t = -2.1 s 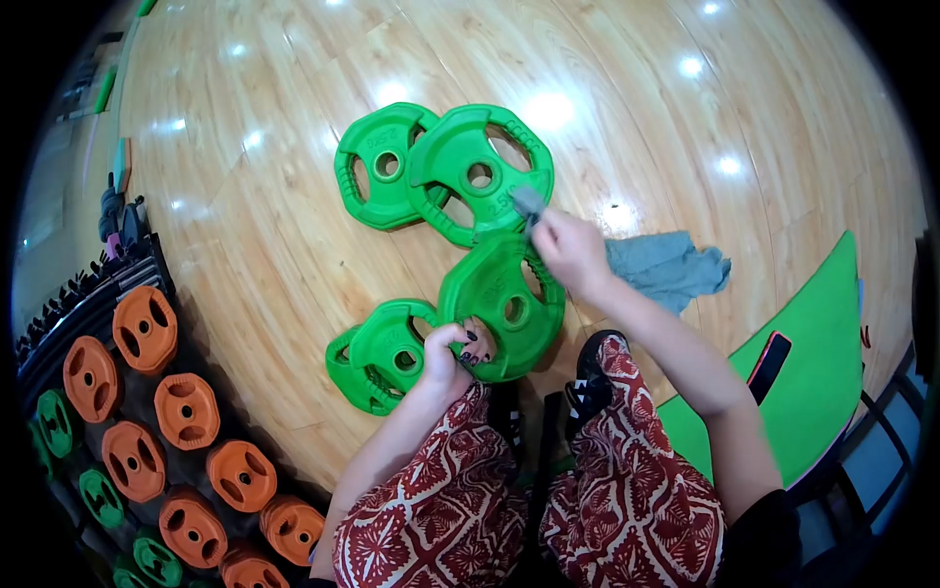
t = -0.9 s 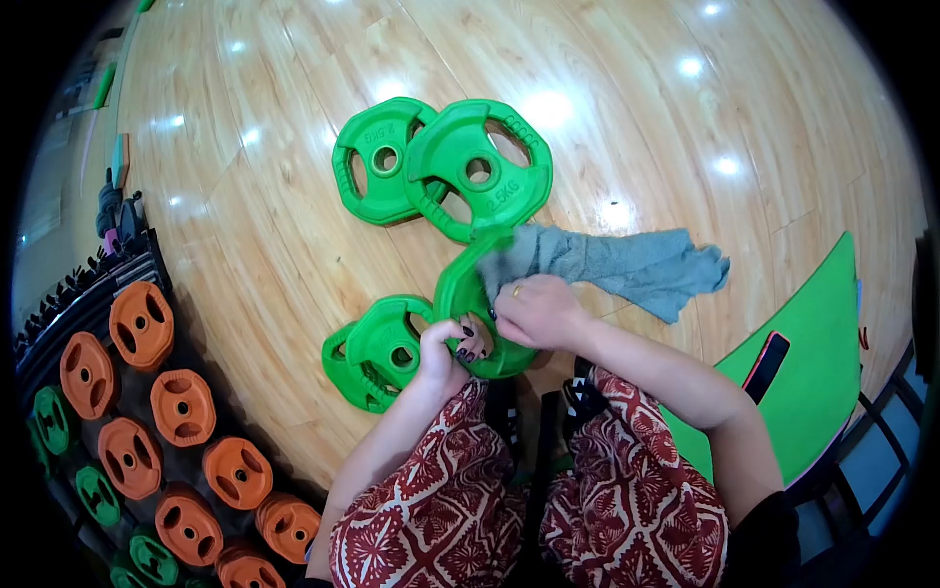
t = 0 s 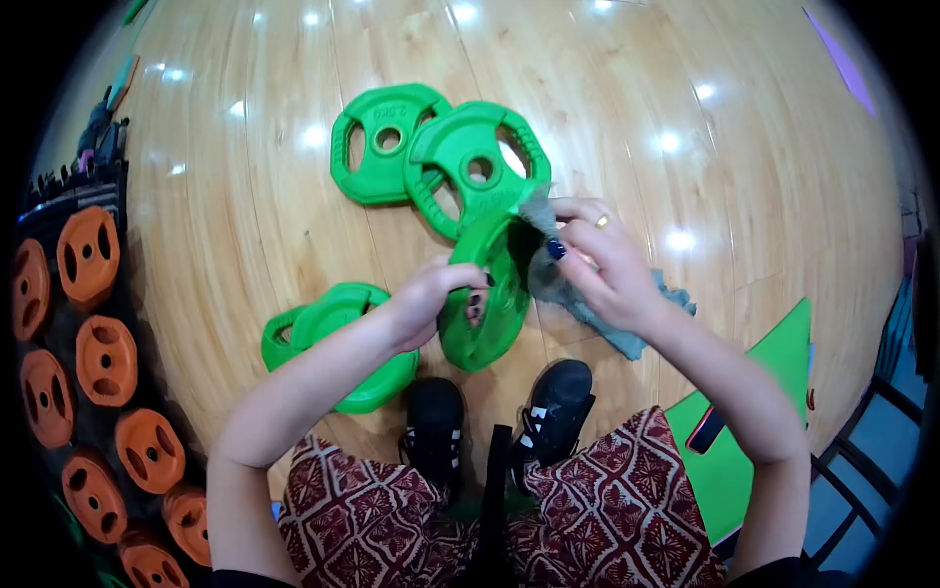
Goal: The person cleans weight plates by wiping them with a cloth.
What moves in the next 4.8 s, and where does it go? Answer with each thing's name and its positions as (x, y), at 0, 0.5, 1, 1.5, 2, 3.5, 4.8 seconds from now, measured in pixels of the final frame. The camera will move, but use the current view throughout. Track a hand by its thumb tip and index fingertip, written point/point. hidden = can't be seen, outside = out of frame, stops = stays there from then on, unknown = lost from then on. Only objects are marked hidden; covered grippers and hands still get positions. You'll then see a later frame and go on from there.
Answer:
green weight plate: (489, 282) (499, 395) (553, 342) (541, 344) (523, 346) (539, 329) (538, 339)
grey-blue cloth: (595, 294) (600, 475) (637, 403) (630, 435) (619, 440) (627, 462) (627, 462)
left hand: (485, 274)/(483, 286) (537, 385)/(530, 387) (565, 369)/(550, 326) (541, 374)/(541, 326) (533, 372)/(534, 333) (513, 363)/(522, 321) (519, 374)/(527, 338)
right hand: (561, 249)/(556, 238) (533, 369)/(542, 351) (586, 282)/(581, 279) (569, 330)/(562, 310) (539, 357)/(555, 310) (599, 335)/(612, 315) (550, 362)/(538, 344)

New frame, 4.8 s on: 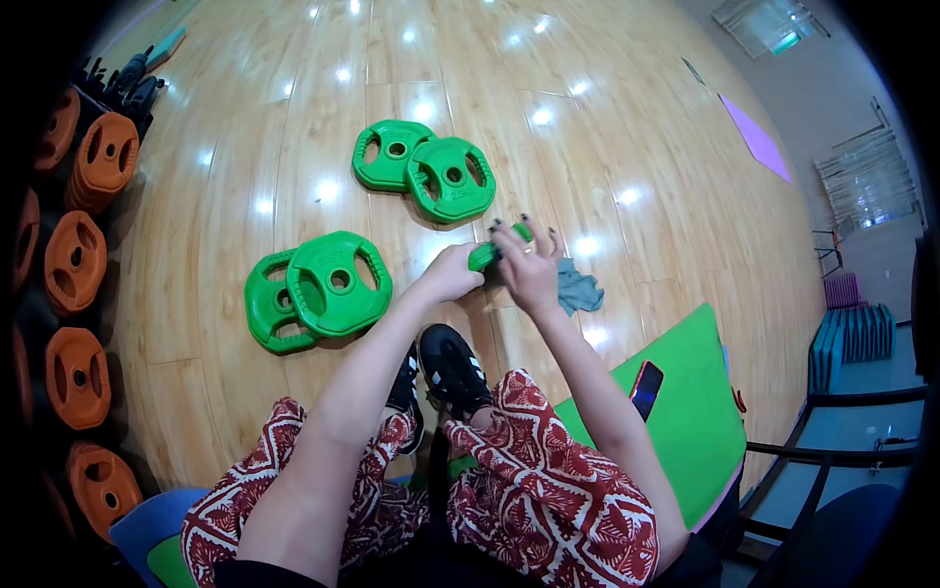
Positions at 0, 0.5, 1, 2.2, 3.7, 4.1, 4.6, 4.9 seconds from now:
green weight plate: (495, 253) (489, 248) (495, 253) (496, 261) (478, 261) (473, 260) (484, 272) (466, 260)
left hand: (481, 280)/(486, 259) (472, 279)/(477, 261) (468, 283)/(473, 265) (492, 278)/(471, 273) (460, 276)/(452, 260) (456, 281)/(450, 268) (461, 282)/(463, 266) (438, 242)/(433, 224)
right hand: (505, 256)/(499, 235) (501, 250)/(497, 229) (538, 236)/(533, 229) (523, 240)/(507, 233) (509, 248)/(508, 232) (500, 253)/(499, 229) (511, 265)/(512, 248) (485, 296)/(499, 257)

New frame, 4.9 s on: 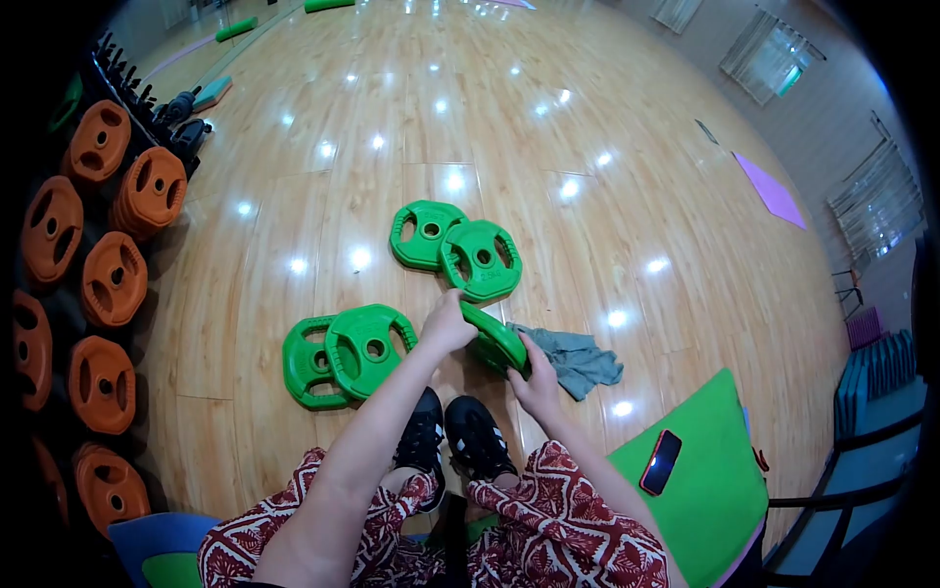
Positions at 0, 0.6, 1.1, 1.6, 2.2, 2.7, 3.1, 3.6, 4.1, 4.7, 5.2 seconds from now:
green weight plate: (493, 337) (466, 349) (463, 346) (534, 352) (508, 356) (495, 345) (493, 348) (495, 350) (497, 350) (494, 350) (485, 353)
grey-blue cloth: (576, 360) (576, 360) (556, 355) (607, 321) (563, 377) (549, 376) (555, 383) (555, 383) (567, 379) (588, 385) (639, 380)
left hand: (468, 320)/(464, 303) (468, 330)/(471, 306) (455, 338)/(462, 313) (509, 357)/(529, 330) (487, 367)/(507, 337) (471, 363)/(490, 339) (465, 364)/(491, 337) (466, 363)/(491, 338) (470, 364)/(492, 339) (470, 369)/(488, 345) (495, 352)/(498, 328)
right hand: (510, 370)/(523, 335) (487, 390)/(500, 351) (528, 388)/(538, 381) (582, 327)/(585, 314) (517, 358)/(517, 350) (502, 355)/(508, 342) (509, 364)/(509, 345) (519, 370)/(515, 352) (528, 369)/(520, 351) (528, 373)/(518, 352) (505, 333)/(502, 320)

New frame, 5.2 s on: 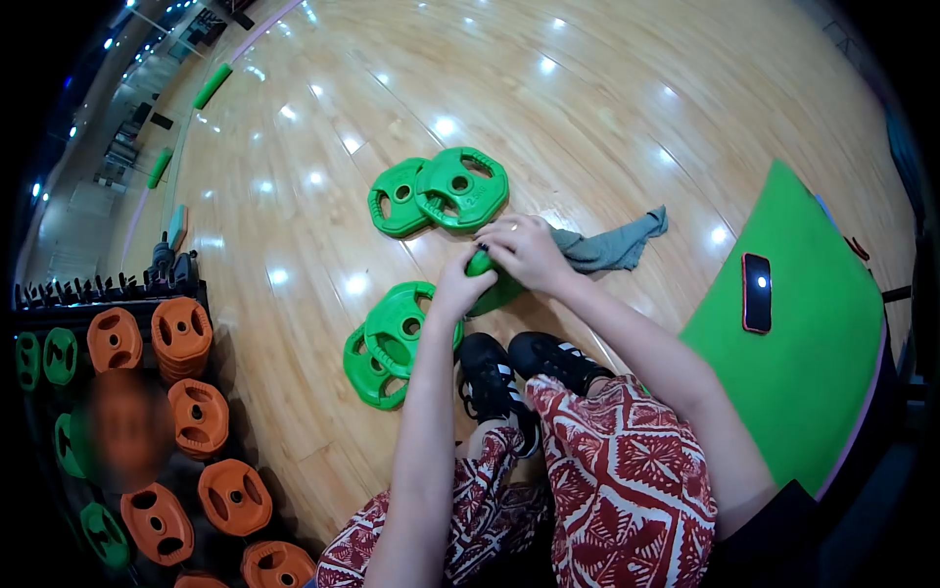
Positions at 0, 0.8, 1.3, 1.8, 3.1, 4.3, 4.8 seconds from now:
green weight plate: (491, 279) (475, 290) (489, 290) (497, 282) (488, 287) (491, 281) (497, 279)
left hand: (497, 274)/(491, 248) (480, 279)/(478, 246) (498, 282)/(497, 247) (498, 293)/(502, 257) (496, 289)/(466, 229) (498, 262)/(454, 232) (509, 283)/(506, 257)
right hand: (493, 251)/(485, 240) (483, 276)/(477, 240) (496, 262)/(488, 236) (509, 242)/(512, 243) (491, 253)/(490, 257) (488, 247)/(484, 239) (503, 245)/(498, 237)

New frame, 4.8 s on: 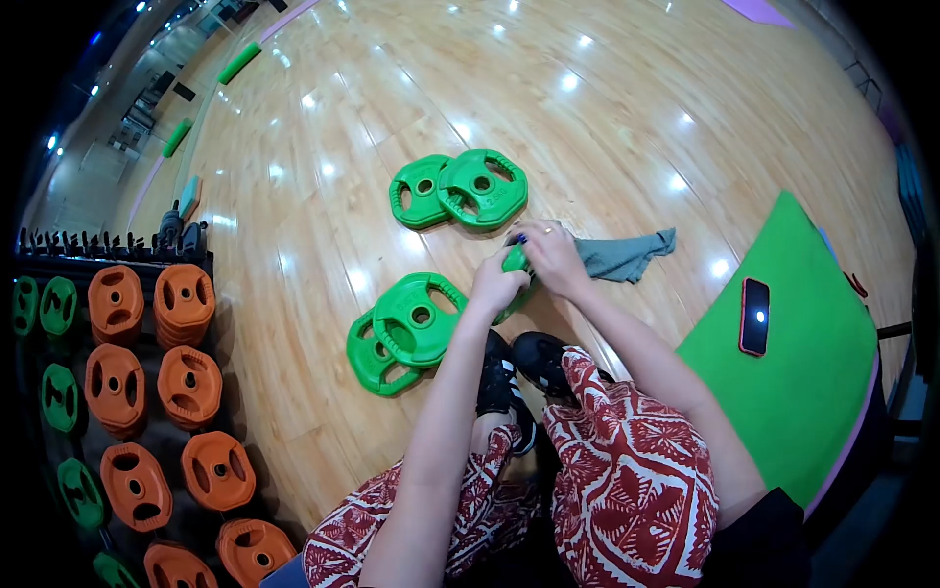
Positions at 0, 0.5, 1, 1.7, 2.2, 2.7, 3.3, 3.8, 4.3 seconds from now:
grey-blue cloth: (611, 256) (607, 256) (600, 254) (591, 258) (592, 259) (594, 259) (587, 263) (511, 284) (515, 277)
left hand: (524, 281)/(522, 256) (497, 284)/(499, 245) (511, 280)/(504, 240) (476, 297)/(487, 263) (484, 307)/(501, 269) (485, 309)/(500, 270) (479, 310)/(495, 273) (504, 293)/(503, 272) (506, 268)/(502, 243)
right hand: (524, 242)/(519, 235) (519, 248)/(519, 218) (514, 257)/(511, 224) (555, 248)/(517, 209) (558, 263)/(545, 252) (562, 264)/(549, 252) (553, 261)/(548, 250) (490, 265)/(487, 253) (495, 227)/(506, 236)

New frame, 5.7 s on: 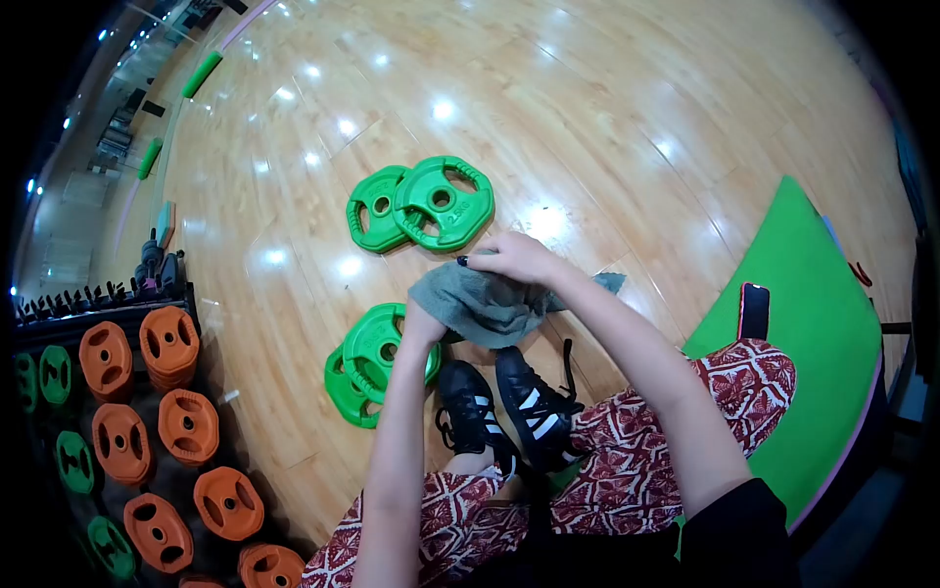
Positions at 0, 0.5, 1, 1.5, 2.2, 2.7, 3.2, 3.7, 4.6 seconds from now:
green weight plate: hidden hidden hidden hidden (451, 323) (442, 303) (444, 311) (465, 307) (494, 312)
grey-blue cloth: (492, 301) (498, 294) (495, 300) (497, 300) (499, 289) (515, 277) (506, 272) (530, 272) (588, 292)
left hand: (463, 288)/(465, 271) (470, 283)/(468, 267) (469, 291)/(465, 276) (469, 296)/(462, 286) (446, 318)/(446, 302) (431, 321)/(434, 303) (443, 320)/(440, 302) (460, 327)/(455, 303) (487, 337)/(474, 327)
right hand: (468, 264)/(477, 268) (499, 245)/(502, 253) (513, 244)/(512, 255) (513, 240)/(516, 255) (468, 282)/(482, 267) (451, 285)/(459, 282) (437, 280)/(445, 276) (478, 275)/(487, 277) (524, 262)/(539, 270)

